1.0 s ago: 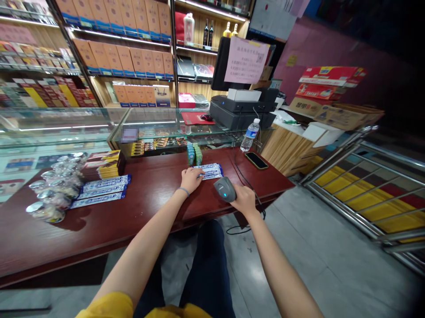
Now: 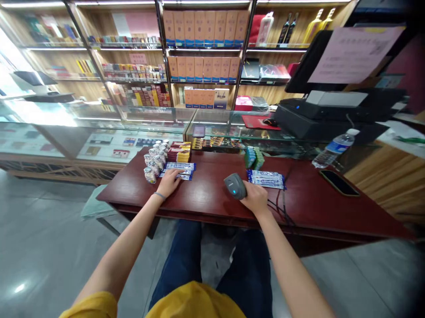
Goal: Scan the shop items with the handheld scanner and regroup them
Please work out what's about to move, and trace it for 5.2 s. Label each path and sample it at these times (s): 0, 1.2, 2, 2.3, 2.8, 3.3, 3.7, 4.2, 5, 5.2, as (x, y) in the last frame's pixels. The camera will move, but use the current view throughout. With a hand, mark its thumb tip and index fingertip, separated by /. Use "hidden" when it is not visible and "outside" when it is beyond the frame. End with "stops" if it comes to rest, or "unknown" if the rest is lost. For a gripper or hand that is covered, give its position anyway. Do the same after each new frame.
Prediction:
gray handheld barcode scanner: (235, 186) (230, 188) (227, 192) (227, 191) (237, 190) (276, 194) (303, 203) (307, 206) (296, 199) (279, 194)
long blue and white packet: (181, 177) (191, 176) (204, 168) (204, 167) (202, 162) (245, 171) (277, 185) (282, 185) (275, 186) (269, 187)
left hand: (180, 177)/(184, 172) (183, 178)/(186, 177) (198, 172)/(200, 173) (198, 171)/(199, 172) (197, 169)/(199, 166) (233, 177)/(235, 170) (260, 188)/(265, 182) (264, 187)/(268, 183) (255, 188)/(258, 180) (240, 182)/(243, 175)
right hand: (240, 191)/(241, 183) (235, 192)/(236, 184) (233, 196)/(232, 187) (233, 195)/(233, 186) (242, 194)/(243, 185) (280, 201)/(283, 191) (305, 210)/(310, 201) (310, 214)/(315, 206) (299, 206)/(303, 197) (283, 201)/(287, 192)

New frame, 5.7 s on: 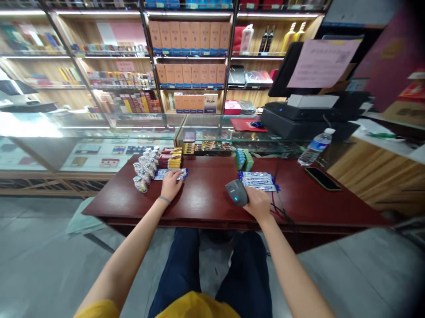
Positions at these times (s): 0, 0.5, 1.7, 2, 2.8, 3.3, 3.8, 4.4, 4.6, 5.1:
gray handheld barcode scanner: (236, 193) (229, 194) (229, 194) (229, 193) (229, 194) (230, 193) (227, 197) (229, 196) (243, 197) (290, 204)
long blue and white packet: hidden hidden (177, 175) (177, 177) (179, 176) (186, 166) (197, 170) (195, 167) (202, 167) (247, 173)
left hand: (182, 179)/(184, 173) (173, 179)/(174, 172) (175, 180)/(174, 175) (175, 180)/(174, 175) (174, 178)/(176, 175) (180, 171)/(183, 171) (191, 177)/(193, 173) (192, 175)/(191, 172) (198, 175)/(197, 171) (235, 177)/(241, 171)
right hand: (242, 197)/(242, 187) (234, 196)/(234, 189) (234, 196)/(234, 188) (233, 196)/(234, 188) (234, 196)/(234, 189) (235, 197)/(235, 187) (232, 200)/(231, 190) (235, 200)/(234, 190) (248, 201)/(248, 191) (293, 209)/(296, 199)

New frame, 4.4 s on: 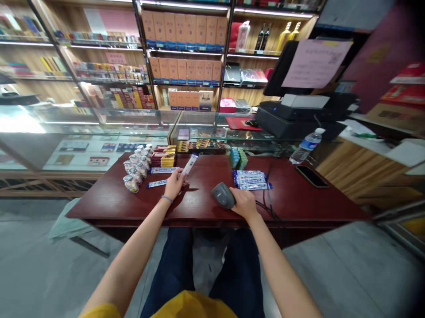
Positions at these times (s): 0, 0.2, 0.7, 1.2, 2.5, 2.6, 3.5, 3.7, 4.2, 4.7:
gray handheld barcode scanner: (223, 195) (237, 196) (283, 203) (295, 207) (235, 192) (229, 191) (216, 193) (216, 194) (213, 199) (214, 198)
long blue and white packet: (189, 166) (196, 165) (241, 171) (254, 174) (250, 174) stops
long blue and white packet: (158, 183) (158, 183) (158, 183) (158, 183) (170, 181) (169, 181) (170, 178) (180, 173) (183, 173) (184, 172)
left hand: (186, 174)/(185, 171) (192, 174)/(191, 170) (229, 175)/(235, 170) (243, 177)/(249, 173) (172, 179)/(175, 174) (167, 181)/(169, 174) (167, 179)/(170, 178) (176, 175)/(178, 175) stops
right hand: (229, 199)/(228, 189) (243, 199)/(242, 190) (285, 207)/(288, 198) (298, 213)/(302, 203) (239, 196)/(240, 188) (233, 194)/(234, 187) (221, 197)/(221, 187) (221, 197)/(221, 187) (218, 200)/(217, 192) (219, 200)/(218, 190)

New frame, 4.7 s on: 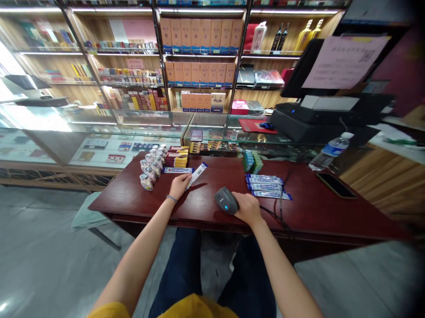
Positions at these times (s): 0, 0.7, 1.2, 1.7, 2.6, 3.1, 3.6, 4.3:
gray handheld barcode scanner: (226, 201) (261, 202) (302, 210) (313, 216) (286, 205) (246, 196) (232, 197) (233, 196)
long blue and white packet: (197, 173) (215, 165) (261, 175) (270, 179) (264, 178) stops
left hand: (191, 177)/(193, 175) (214, 170)/(213, 166) (253, 179)/(257, 175) (262, 180)/(267, 177) (232, 174)/(236, 172) (187, 174)/(190, 172) (175, 175)/(178, 169) (180, 177)/(181, 174)
right hand: (232, 203)/(231, 193) (266, 208)/(266, 197) (305, 215)/(309, 205) (317, 222)/(321, 211) (289, 210)/(292, 199) (250, 200)/(251, 191) (237, 199)/(238, 190) (238, 199)/(238, 191)

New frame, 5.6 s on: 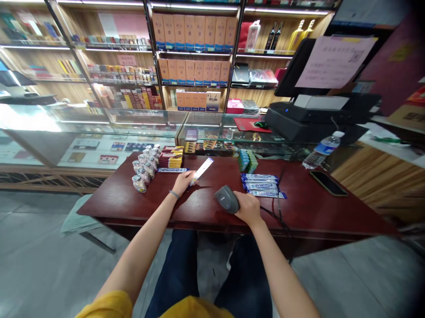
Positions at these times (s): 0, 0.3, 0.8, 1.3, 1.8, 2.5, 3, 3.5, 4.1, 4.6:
gray handheld barcode scanner: (226, 200) (227, 198) (246, 200) (292, 212) (310, 218) (272, 203) (231, 192) (221, 194) (222, 195) (217, 200)
long blue and white packet: (202, 170) (201, 170) (210, 170) (260, 182) (267, 186) (261, 184) stops
long blue and white packet: (173, 170) (173, 170) (173, 170) (173, 170) (173, 170) (173, 170) (176, 171) (178, 171) (186, 174) (183, 171)
left hand: (196, 173)/(198, 173) (195, 173)/(198, 172) (205, 178)/(205, 171) (250, 186)/(253, 181) (260, 186)/(263, 183) (218, 175)/(221, 171) (173, 177)/(176, 171) (173, 177)/(172, 170) (177, 178)/(179, 177) (176, 174)/(178, 173)
right hand: (231, 202)/(232, 193) (232, 202)/(233, 192) (250, 203)/(252, 194) (295, 219)/(299, 208) (313, 225)/(317, 216) (277, 209)/(280, 199) (235, 196)/(237, 188) (224, 198)/(227, 189) (226, 199)/(227, 189) (224, 203)/(222, 192)

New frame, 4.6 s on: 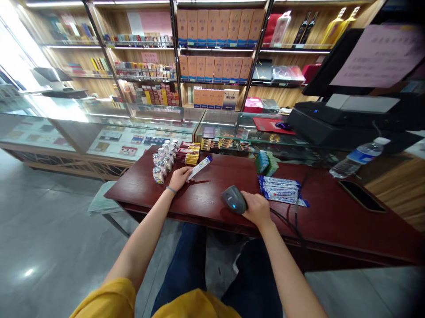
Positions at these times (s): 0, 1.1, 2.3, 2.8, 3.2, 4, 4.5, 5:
gray handheld barcode scanner: (234, 200) (235, 198) (328, 216) (334, 219) (326, 216) (267, 196) (242, 191) (242, 191)
long blue and white packet: (199, 167) (213, 162) (277, 182) (288, 187) (288, 187) (284, 186) stops
left hand: (193, 170)/(195, 169) (212, 174)/(212, 164) (266, 184)/(271, 179) (278, 188)/(283, 183) (280, 188)/(284, 184) (205, 169)/(207, 166) (193, 166)/(196, 164) (187, 161)/(193, 152)
right hand: (241, 203)/(240, 192) (242, 202)/(242, 192) (329, 223)/(339, 215) (337, 227)/(343, 219) (330, 224)/(336, 215) (270, 201)/(275, 192) (248, 196)/(249, 187) (247, 195)/(249, 187)

